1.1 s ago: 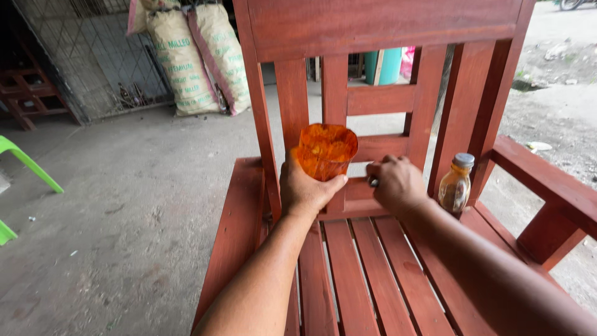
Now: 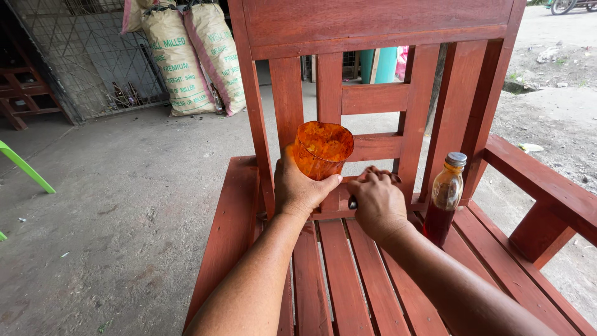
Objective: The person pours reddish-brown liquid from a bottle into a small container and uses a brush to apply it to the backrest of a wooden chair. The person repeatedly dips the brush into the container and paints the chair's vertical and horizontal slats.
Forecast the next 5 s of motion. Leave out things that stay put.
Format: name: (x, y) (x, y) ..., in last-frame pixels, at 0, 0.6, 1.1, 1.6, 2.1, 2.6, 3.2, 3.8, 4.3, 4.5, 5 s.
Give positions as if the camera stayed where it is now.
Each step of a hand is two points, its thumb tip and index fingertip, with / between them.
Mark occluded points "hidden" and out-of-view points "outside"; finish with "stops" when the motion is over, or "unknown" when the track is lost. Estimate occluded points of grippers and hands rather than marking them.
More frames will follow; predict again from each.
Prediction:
black-handled paintbrush: (366, 188) (386, 167) (393, 215) (380, 221) (391, 220) (375, 212) (376, 222) (365, 208) (358, 224) (358, 227) (367, 215)
right hand: (368, 197)/(356, 190) (382, 172)/(378, 168) (400, 211)/(403, 206) (386, 210)/(392, 208) (392, 208)/(398, 207) (375, 203)/(377, 199) (387, 209)/(383, 207) (361, 208)/(361, 205) (359, 232)/(351, 231) (360, 242)/(350, 234) (365, 233)/(355, 224)

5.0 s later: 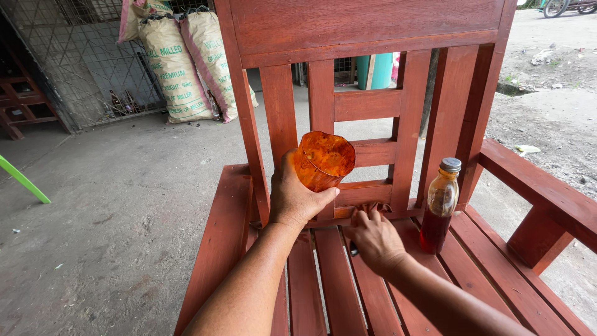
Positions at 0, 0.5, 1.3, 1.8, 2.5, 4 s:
right hand: (362, 241)/(351, 231) (359, 236)/(351, 224) (372, 228)/(363, 216) (378, 244)/(368, 227) (373, 243)/(363, 229) (357, 233)/(348, 233)

